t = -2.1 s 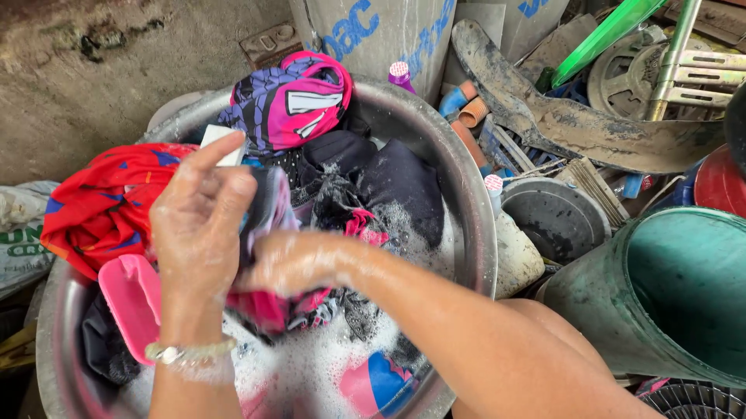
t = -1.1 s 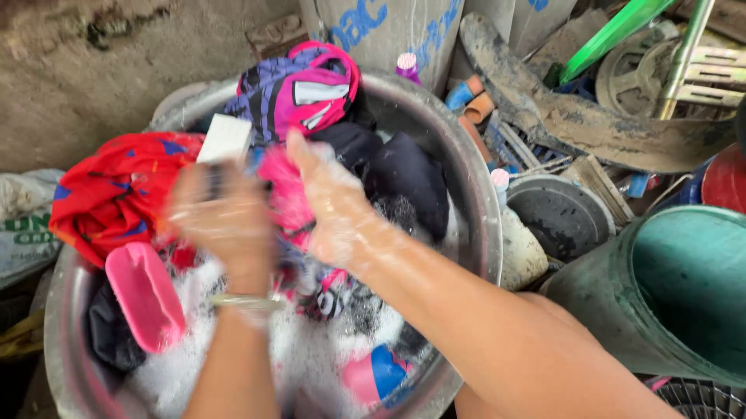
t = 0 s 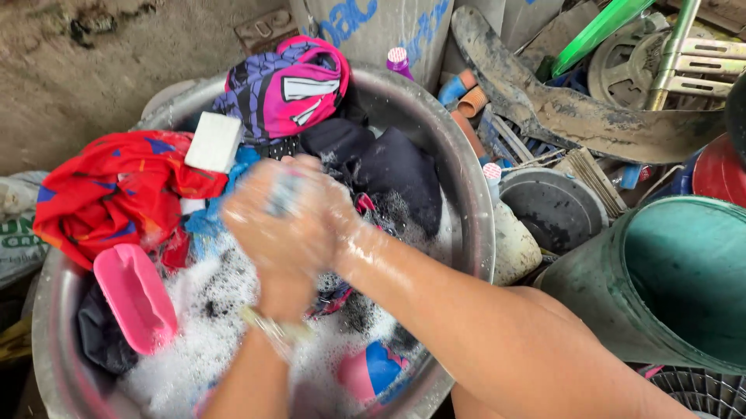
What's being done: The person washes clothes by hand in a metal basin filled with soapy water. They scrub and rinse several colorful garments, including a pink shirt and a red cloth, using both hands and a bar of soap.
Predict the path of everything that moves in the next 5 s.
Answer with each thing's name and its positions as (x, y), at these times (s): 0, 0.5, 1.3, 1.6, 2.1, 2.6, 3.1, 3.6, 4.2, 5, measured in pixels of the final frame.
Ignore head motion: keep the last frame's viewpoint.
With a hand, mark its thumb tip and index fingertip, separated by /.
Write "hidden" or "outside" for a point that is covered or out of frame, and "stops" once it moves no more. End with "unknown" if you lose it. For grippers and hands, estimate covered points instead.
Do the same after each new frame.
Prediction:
pink, purple and black jersey: (305, 221) (313, 212) (322, 197) (357, 212) (331, 229) (319, 229) (328, 233) (353, 226) (337, 226) (350, 228)
pink scrub brush: (135, 297) (135, 297) (135, 297) (135, 297) (135, 297) (135, 297) (157, 233) (337, 175) (271, 194) (313, 160)
left hand: (304, 174)/(299, 194) (306, 144)/(292, 180) (309, 210)/(298, 194) (398, 176)/(373, 184) (327, 162)/(310, 194) (240, 186)/(215, 204) (196, 240)/(138, 216) (344, 196)/(315, 178) (293, 188)/(253, 174) (336, 183)/(290, 164)
right hand: (275, 165)/(271, 184) (294, 148)/(291, 179) (324, 74)/(315, 99) (312, 167)/(293, 185) (297, 175)/(288, 195) (355, 111)/(342, 141) (388, 123)/(392, 137) (403, 109)/(395, 132) (387, 126)/(381, 140) (390, 128)/(403, 141)

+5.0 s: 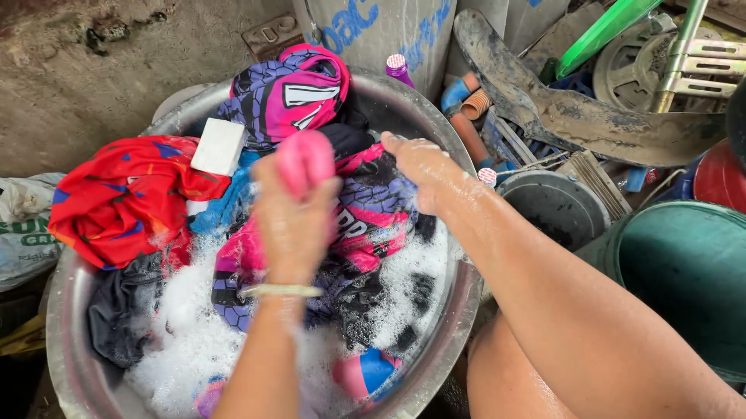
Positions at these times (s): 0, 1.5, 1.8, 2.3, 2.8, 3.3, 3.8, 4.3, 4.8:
pink, purple and black jersey: (347, 233) (331, 213) (306, 229) (326, 230) (310, 232) (306, 246) (266, 211) (286, 217) (283, 254)
pink scrub brush: (304, 169) (257, 202) (140, 254) (142, 297) stops
left hand: (332, 189)/(287, 171) (283, 214)/(243, 204) (189, 250)/(125, 238) (338, 197)/(304, 155) (328, 175)/(318, 197) (285, 191)/(266, 203) (228, 197)/(237, 184) (289, 203)/(274, 179) (235, 158)/(242, 177)
right hand: (386, 135)/(400, 147) (388, 122)/(384, 142) (367, 138)/(374, 151) (357, 134)/(341, 149) (283, 185)/(275, 204) (284, 136)/(287, 142) (297, 122)/(265, 132) (293, 123)/(282, 137) (276, 195)/(269, 208)

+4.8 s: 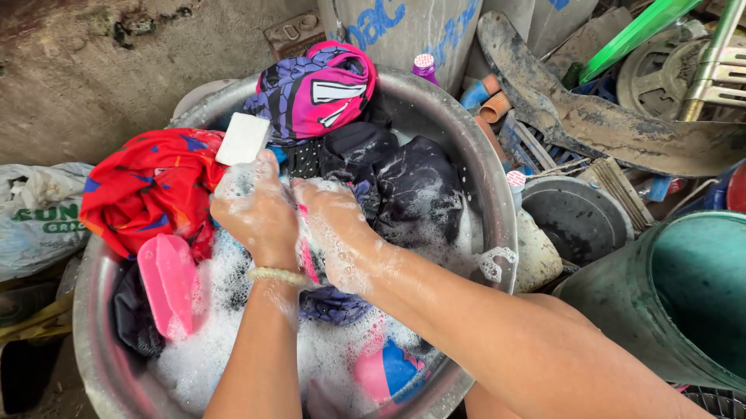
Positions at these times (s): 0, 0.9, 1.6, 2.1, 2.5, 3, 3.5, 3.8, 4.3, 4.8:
pink, purple and black jersey: (309, 244) (325, 199) (329, 241) (320, 233) (313, 228) (352, 135) (344, 239) (347, 212) (321, 240) (342, 236)
left hand: (266, 146)/(272, 166) (345, 187)/(310, 147) (323, 149)/(314, 165) (272, 150)/(253, 172) (285, 151)/(275, 149) (316, 214)/(299, 188) (256, 171)/(235, 154) (335, 205)/(301, 171) (297, 147)/(292, 179) (258, 171)/(259, 170)
right hand: (302, 185)/(295, 199) (369, 95)/(341, 106) (310, 175)/(301, 186) (322, 116)/(302, 138) (282, 229)/(284, 209) outside (313, 156)/(322, 152) (402, 51)/(378, 70) (312, 173)/(288, 181) (311, 106)/(289, 140)

